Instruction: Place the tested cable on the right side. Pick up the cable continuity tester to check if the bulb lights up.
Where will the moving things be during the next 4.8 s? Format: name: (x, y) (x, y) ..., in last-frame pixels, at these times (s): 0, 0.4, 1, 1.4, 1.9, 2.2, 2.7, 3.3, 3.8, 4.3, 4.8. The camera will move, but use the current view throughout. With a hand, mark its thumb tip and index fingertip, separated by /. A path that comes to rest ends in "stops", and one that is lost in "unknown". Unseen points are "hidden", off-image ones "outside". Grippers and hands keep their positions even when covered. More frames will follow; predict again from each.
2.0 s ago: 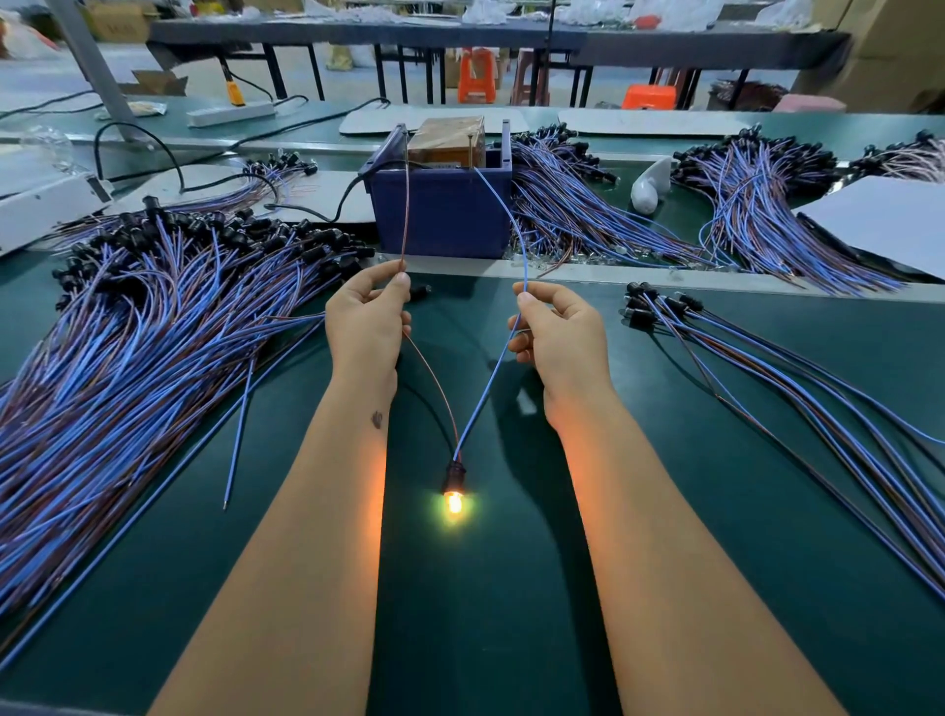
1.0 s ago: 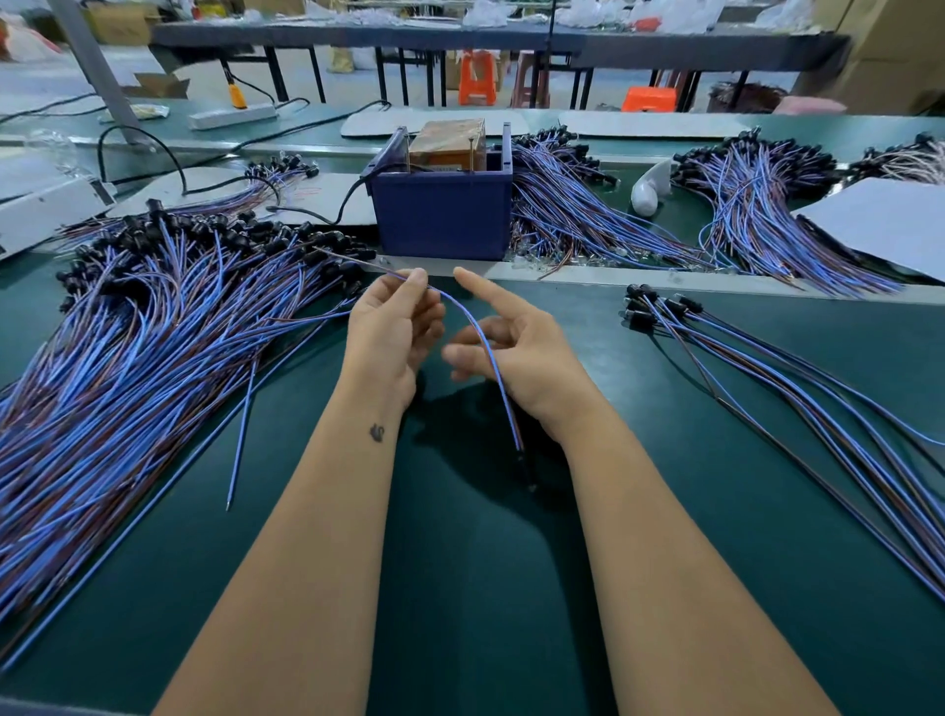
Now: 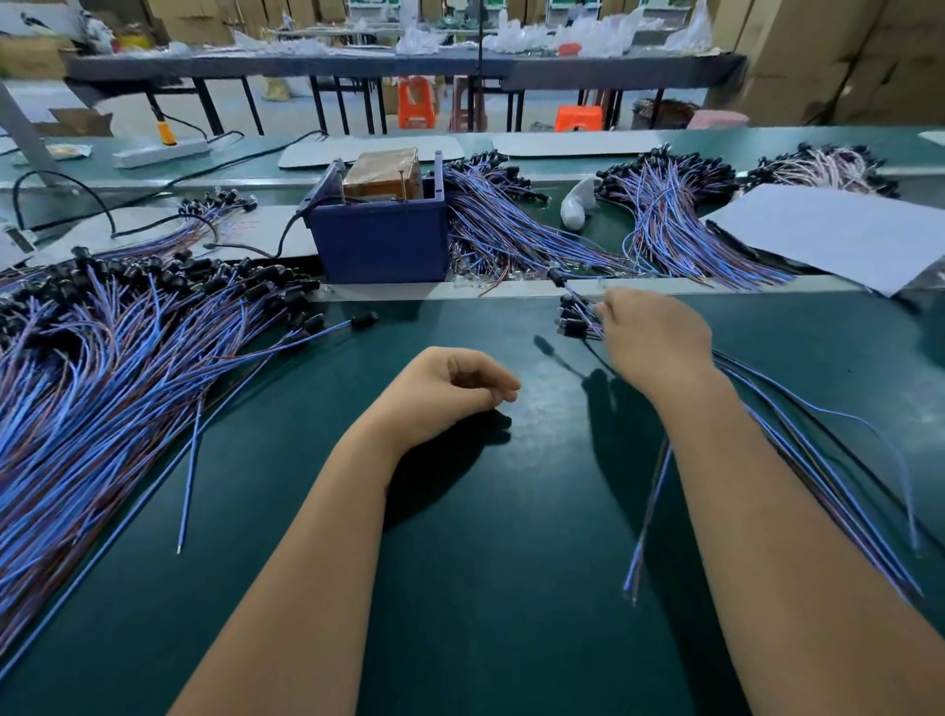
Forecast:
blue and brown cable with bulb socket: (192, 371) (192, 371) (198, 377) (243, 355) (457, 344) (467, 345) (421, 359) (407, 385) (384, 401) (364, 405) (355, 401)
left hand: (490, 399)/(514, 392) (405, 341)/(424, 320) (358, 359)/(351, 333) (362, 323)/(388, 304) (458, 336)/(453, 392) (412, 318)/(437, 334) (420, 332)/(438, 328) (396, 324)/(414, 321) (382, 320)/(403, 329) (355, 330)/(368, 326) (347, 335)/(367, 328)
right hand: (609, 294)/(616, 313) (492, 315)/(495, 311) (425, 362)/(421, 364) (430, 348)/(420, 358) (458, 316)/(439, 324) (465, 317)/(445, 315) (426, 337)/(419, 365) (452, 332)/(437, 322) (453, 329)/(442, 321) (450, 328)/(439, 315) (445, 328)/(436, 309)

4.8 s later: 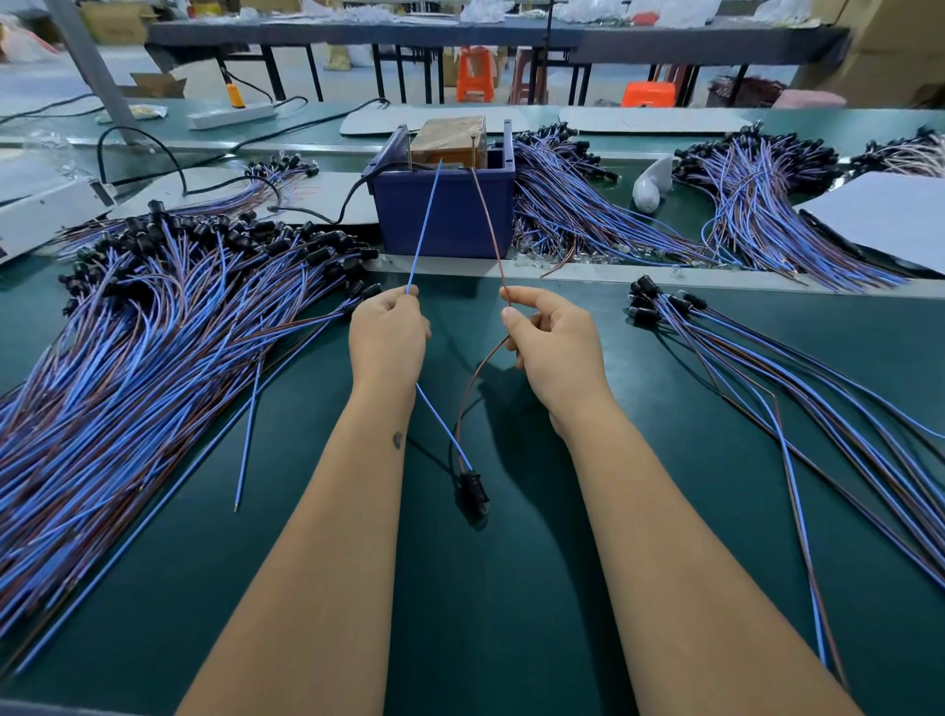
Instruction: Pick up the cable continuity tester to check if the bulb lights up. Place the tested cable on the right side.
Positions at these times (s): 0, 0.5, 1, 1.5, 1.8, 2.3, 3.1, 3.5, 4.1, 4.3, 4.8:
blue and brown cable with bulb socket: (413, 376) (408, 374) (407, 372) (404, 369) (405, 370) (448, 338) (483, 311) (562, 377) (785, 426) (803, 442) hidden
small bundle of blue and brown cables: (806, 397) (806, 397) (806, 397) (806, 397) (806, 397) (806, 397) (806, 397) (806, 397) (806, 397) (847, 426) (898, 419)
left hand: (405, 307)/(426, 301) (390, 303)/(415, 291) (387, 306)/(403, 286) (387, 297)/(407, 294) (386, 296)/(406, 293) (455, 288)/(477, 288) (458, 294)/(474, 303) (511, 390)/(572, 383) (505, 363)/(550, 370) (504, 360)/(548, 365) (502, 355)/(547, 356)
right hand: (508, 308)/(499, 286) (510, 308)/(500, 286) (509, 307)/(501, 286) (507, 304)/(496, 283) (508, 302)/(496, 284) (488, 309)/(480, 295) (549, 296)/(527, 274) (574, 313)/(571, 277) (760, 371)/(738, 361) (665, 327)/(651, 318) (718, 344)/(717, 331)

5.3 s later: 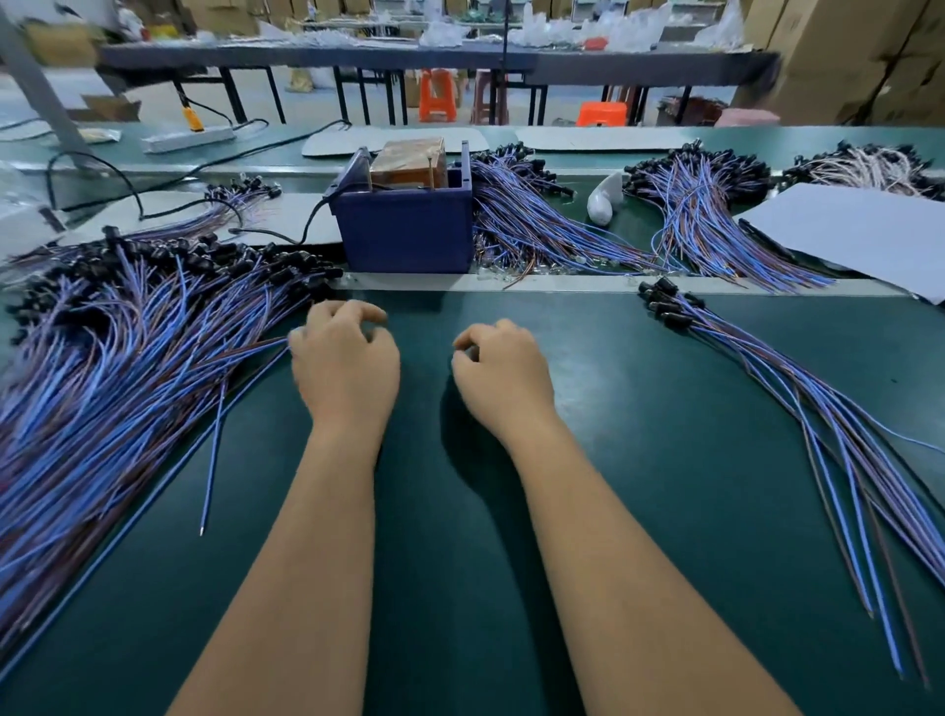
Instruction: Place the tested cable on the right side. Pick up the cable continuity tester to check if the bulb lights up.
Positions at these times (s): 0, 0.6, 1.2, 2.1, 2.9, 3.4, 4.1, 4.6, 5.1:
blue and brown cable with bulb socket: hidden (193, 403) (363, 323) (434, 348) (403, 378) (377, 379) (380, 382) (370, 379) (364, 379)
left hand: (364, 334)/(380, 315) (324, 331)/(319, 329) (428, 279)/(453, 324) (423, 314)/(450, 313) (410, 312)/(437, 319) (363, 313)/(389, 309) (369, 326)/(388, 309) (350, 329)/(366, 307) (344, 331)/(359, 306)
right hand: (464, 347)/(455, 348) (465, 342)/(449, 349) (473, 305)/(436, 329) (432, 320)/(418, 356) (490, 313)/(474, 305) (498, 304)/(489, 294) (490, 306)/(483, 293) (488, 306)/(482, 295) (483, 311)/(475, 301)

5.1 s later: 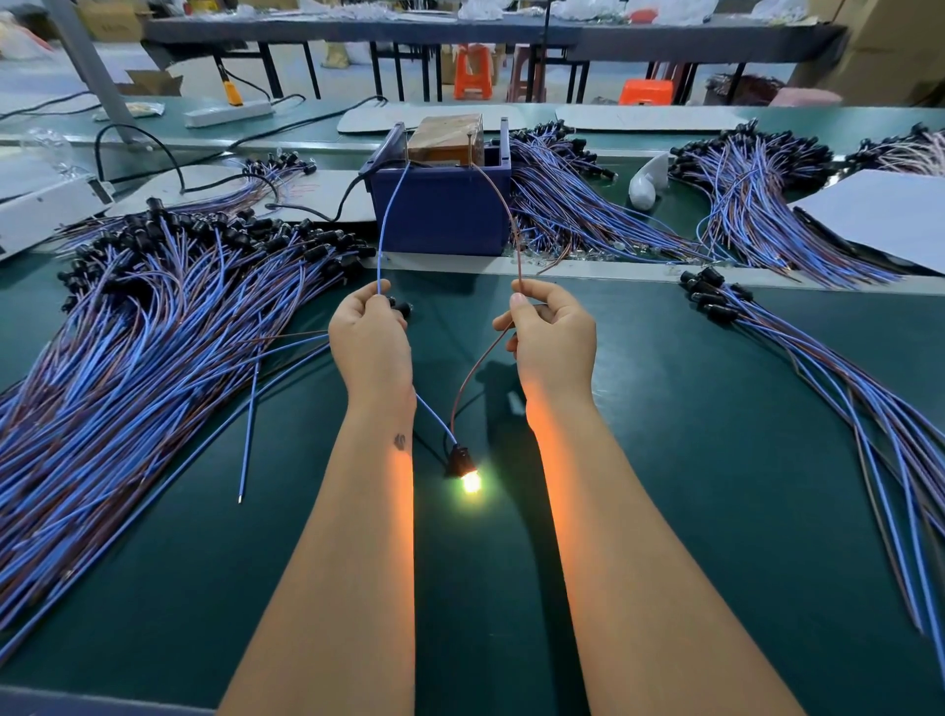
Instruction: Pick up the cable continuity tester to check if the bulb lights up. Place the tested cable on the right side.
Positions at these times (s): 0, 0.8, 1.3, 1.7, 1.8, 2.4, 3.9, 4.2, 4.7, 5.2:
blue and brown cable with bulb socket: (399, 359) (402, 361) (471, 331) (455, 304) (442, 281) (601, 368) (799, 402) stops
blue and brown cable with bulb socket: (230, 365) (230, 365) (230, 365) (230, 365) (230, 365) (230, 365) (230, 365) (228, 369) (252, 355) (552, 322)
left hand: (378, 310)/(394, 286) (374, 309)/(390, 285) (469, 288)/(481, 292) (431, 280)/(444, 281) (417, 273)/(428, 273) (521, 379)/(559, 374) (480, 327)/(489, 311) (379, 336)/(336, 284) (375, 302)/(390, 294) (531, 293)/(535, 356)
right hand: (519, 295)/(512, 284) (524, 294)/(515, 281) (482, 304)/(467, 296) (488, 320)/(465, 287) (461, 333)/(452, 279) (626, 284)/(595, 297) (509, 326)/(485, 327) (500, 334)/(474, 334) (494, 333)/(470, 336) (539, 279)/(504, 294)

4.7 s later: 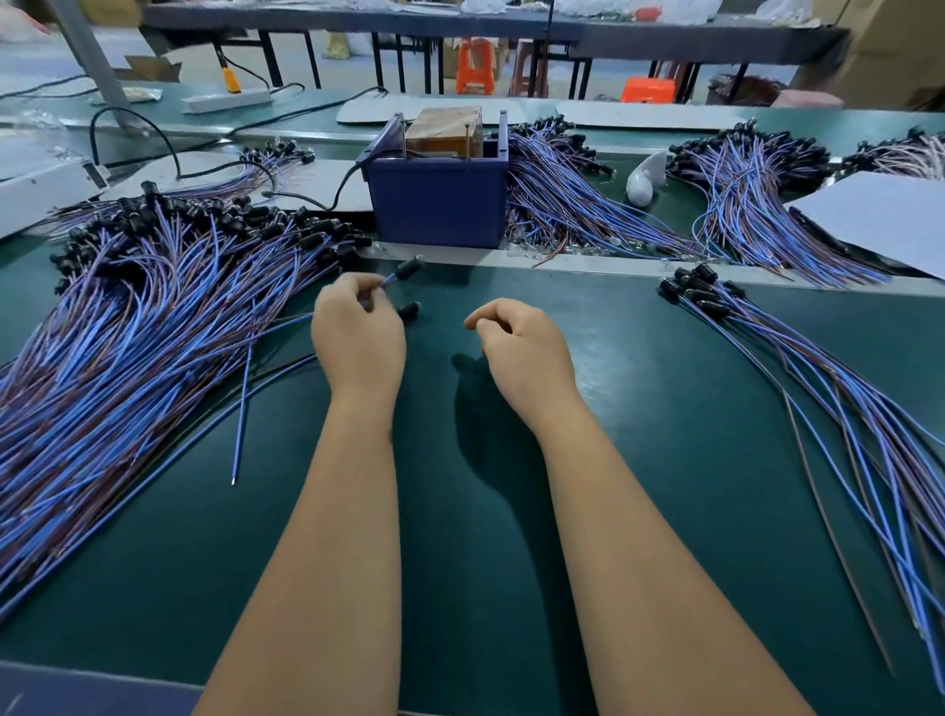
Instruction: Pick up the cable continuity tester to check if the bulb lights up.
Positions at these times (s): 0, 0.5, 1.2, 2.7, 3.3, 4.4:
blue and brown cable with bulb socket: (244, 340) (541, 310) (512, 327) (425, 333) stops
left hand: (369, 291)/(384, 283) (523, 282)/(525, 344) (478, 279)/(506, 300) (402, 265)/(417, 252) (399, 268)/(413, 256) (390, 271)/(404, 262)
right hand: (487, 323)/(463, 326) (533, 270)/(497, 284) (493, 290)/(470, 328) (506, 283)/(485, 277) (505, 286)/(485, 282) (520, 285)/(495, 281)

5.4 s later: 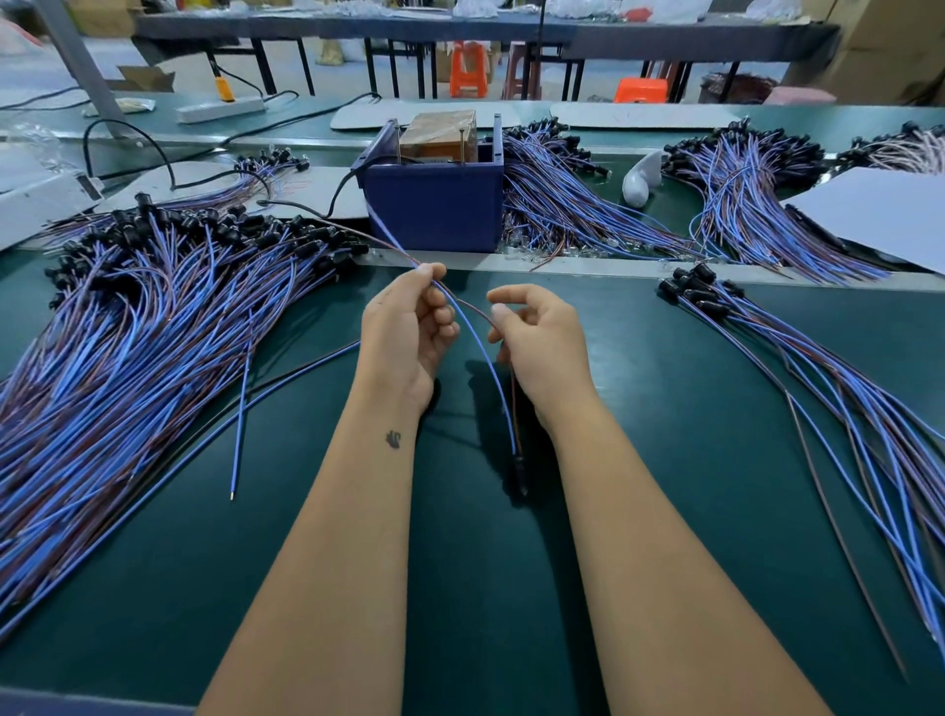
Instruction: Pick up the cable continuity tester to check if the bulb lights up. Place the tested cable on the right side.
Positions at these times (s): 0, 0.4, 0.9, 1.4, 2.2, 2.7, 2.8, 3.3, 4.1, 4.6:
blue and brown cable with bulb socket: (458, 307) (471, 287) (561, 386) (605, 421) (814, 454) stops
blue and brown cable with bulb socket: (211, 419) (211, 419) (211, 419) (211, 419) (211, 419) (225, 421) (239, 409) (393, 326) (513, 337) (490, 319)
left hand: (432, 274)/(445, 275) (437, 282)/(425, 286) (527, 401)/(554, 390) (585, 402)/(610, 402) (447, 342)/(480, 302) (408, 342)/(421, 300) (413, 337)/(434, 297) (492, 282)/(528, 307) (501, 296)/(518, 292) (484, 290)/(495, 295)
right hand: (495, 302)/(483, 298) (510, 268)/(484, 264) (603, 273)/(572, 297) (591, 299)/(576, 319) (557, 336)/(535, 313) (491, 341)/(477, 336) (491, 340)/(476, 334) (537, 283)/(504, 297) (507, 310)/(492, 304) (488, 316)/(480, 319)

